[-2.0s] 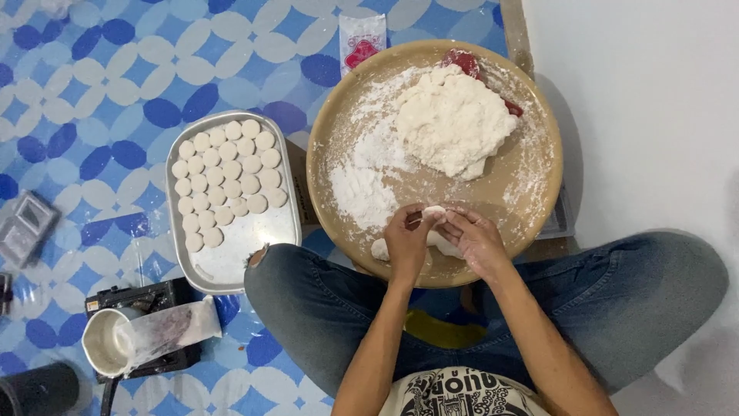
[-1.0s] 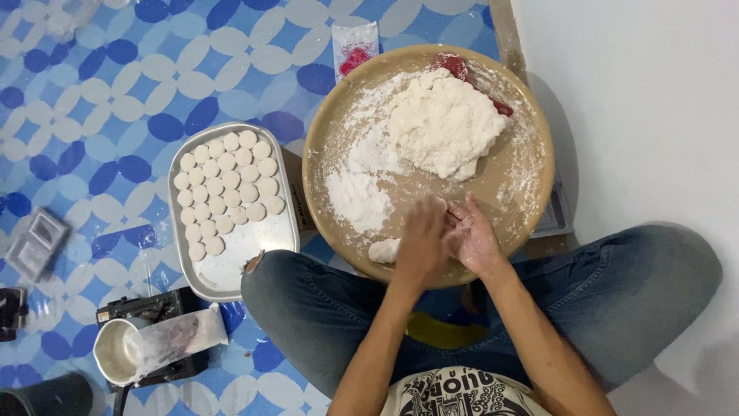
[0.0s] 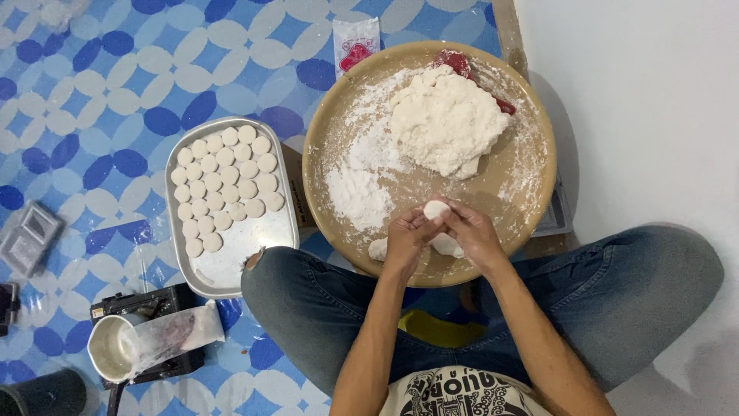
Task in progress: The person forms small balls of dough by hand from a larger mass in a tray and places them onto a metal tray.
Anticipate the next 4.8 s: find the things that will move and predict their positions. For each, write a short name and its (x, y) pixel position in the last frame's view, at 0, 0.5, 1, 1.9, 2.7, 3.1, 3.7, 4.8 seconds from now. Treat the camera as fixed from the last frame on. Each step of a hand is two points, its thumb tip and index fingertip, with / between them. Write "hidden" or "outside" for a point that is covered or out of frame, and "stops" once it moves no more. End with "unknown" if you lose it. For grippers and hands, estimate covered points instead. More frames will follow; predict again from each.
flat dough disc: (435, 210) (433, 217) (432, 223) (438, 222) (434, 216) (437, 216) (429, 210) (416, 173)
left hand: (442, 215)/(432, 211) (443, 221)/(432, 213) (445, 221)/(429, 201) (446, 224)/(434, 204) (448, 221)/(444, 219) (445, 215)/(445, 219) (430, 208)/(426, 212) (429, 176)/(409, 136)
right hand: (442, 209)/(438, 198) (430, 232)/(427, 203) (424, 239)/(427, 211) (427, 241)/(434, 210) (435, 227)/(430, 201) (435, 234)/(431, 199) (431, 227)/(433, 197) (421, 198)/(417, 160)

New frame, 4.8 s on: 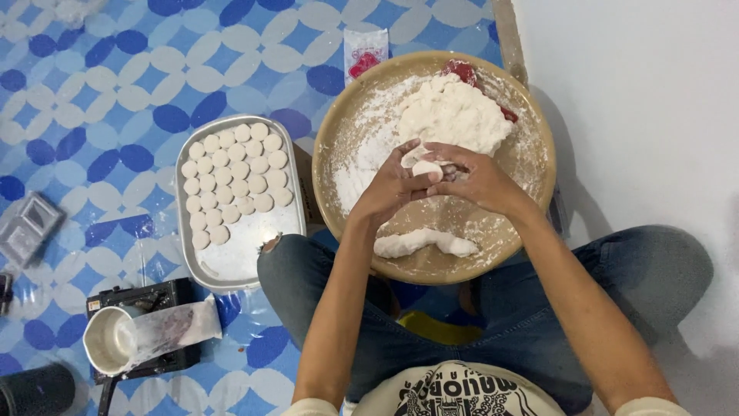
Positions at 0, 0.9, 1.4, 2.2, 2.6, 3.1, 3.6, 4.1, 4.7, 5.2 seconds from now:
flat dough disc: (426, 171) (364, 136) (264, 195) (244, 219) (241, 230) (245, 230) (249, 229) stops
rolled dough log: (425, 239) (425, 239) (425, 239) (425, 239) (425, 239) (425, 239) (425, 239) (446, 236) (436, 236) (428, 240)
left hand: (440, 173)/(420, 137) (365, 145)/(349, 118) (255, 200)/(244, 194) (245, 224)/(231, 216) (238, 230)/(225, 223) (246, 239)/(231, 227) (292, 205)/(283, 190) (495, 258)/(505, 224) (480, 253)/(478, 210) (467, 235)/(475, 226)
right hand: (430, 195)/(427, 160) (377, 148)/(375, 122) (269, 197)/(269, 183) (255, 219)/(251, 213) (261, 227)/(261, 221) (405, 220)/(408, 214) (488, 244)/(489, 230) (502, 244)/(497, 242) (480, 240)/(474, 227) (502, 240)/(505, 228)

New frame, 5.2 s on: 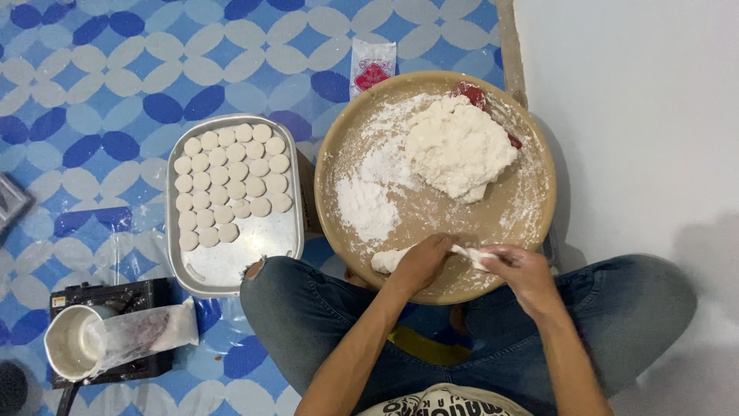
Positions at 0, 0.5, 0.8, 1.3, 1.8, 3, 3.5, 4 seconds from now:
small dough ball: (482, 259) (464, 230) (442, 220) (428, 240) hidden hidden hidden hidden
rolled dough log: (410, 257) (427, 267) stops
left hand: (448, 254)/(457, 245) (476, 246)/(472, 216) (448, 215)/(452, 207) (395, 197)/(445, 202) (397, 215)/(422, 174) (362, 237)/(376, 201) (341, 204)/(401, 176) (333, 207)/(389, 174)
right hand: (481, 261)/(485, 249) (468, 241)/(479, 225) (457, 245)/(457, 206) (416, 252)/(421, 235) (374, 281)/(379, 211) (397, 227)/(393, 179) (395, 229)/(397, 172) (377, 253)/(376, 188)

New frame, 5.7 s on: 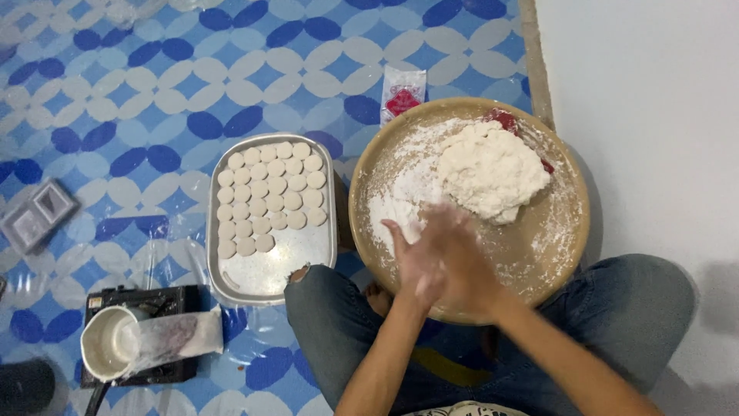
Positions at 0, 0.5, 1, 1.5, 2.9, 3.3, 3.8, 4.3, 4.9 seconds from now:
left hand: (383, 220)/(448, 204) (409, 221)/(470, 220) (381, 266)/(404, 222) (397, 217)/(462, 209) (385, 223)/(440, 196) (386, 217)/(447, 199) (378, 208)/(448, 187) (387, 217)/(440, 193) (382, 223)/(442, 198)
right hand: (409, 259)/(423, 196) (421, 249)/(429, 190) (401, 281)/(409, 218) (417, 259)/(430, 211) (399, 259)/(402, 197) (404, 275)/(412, 222) (432, 213)/(428, 160) (416, 232)/(419, 178) (432, 249)/(456, 181)

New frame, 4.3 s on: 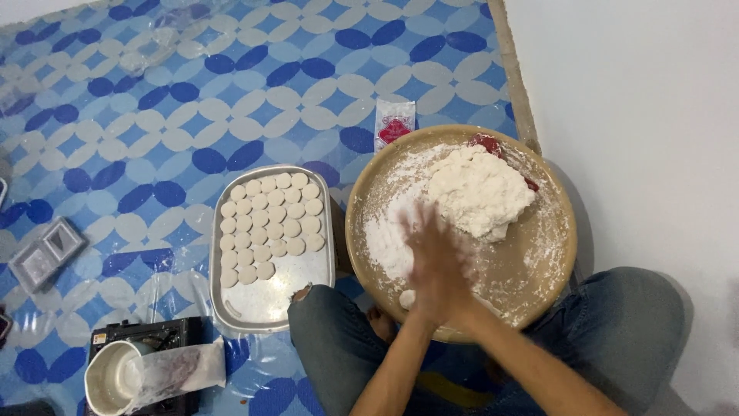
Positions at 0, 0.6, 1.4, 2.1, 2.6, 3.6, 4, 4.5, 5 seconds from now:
small dough ball: hidden hidden (466, 253) (448, 250) (443, 250) (452, 259) (447, 254) hidden hidden
left hand: (380, 242)/(431, 217) (376, 248)/(432, 221) (451, 253)/(448, 232) (427, 239)/(452, 258) (438, 238)/(449, 252) (447, 250)/(448, 232) (444, 252)/(440, 232) (391, 241)/(446, 225) (393, 299)/(405, 252)
right hand: (407, 254)/(408, 204) (424, 270)/(444, 205) (495, 207)/(472, 177) (446, 278)/(444, 241) (443, 279)/(445, 235) (446, 274)/(444, 248) (441, 282)/(452, 238) (432, 282)/(417, 237) (426, 272)/(422, 230)

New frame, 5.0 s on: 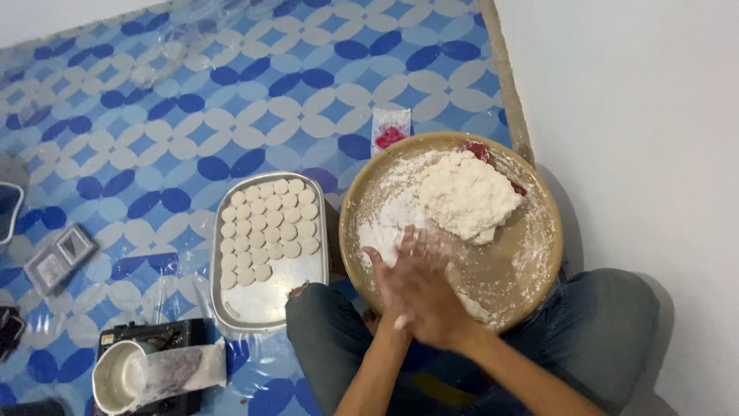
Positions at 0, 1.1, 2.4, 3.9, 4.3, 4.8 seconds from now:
small dough ball: hidden hidden (442, 227) hidden (445, 251) hidden
left hand: (378, 298)/(390, 253) (459, 251)/(445, 227) (440, 214)/(433, 206) (377, 223)/(446, 208) (388, 217)/(461, 205) (387, 231)/(432, 220)
right hand: (409, 271)/(406, 232) (476, 207)/(455, 194) (425, 249)/(443, 200) (459, 225)/(436, 175) (451, 220)/(431, 162) (408, 293)/(382, 210)

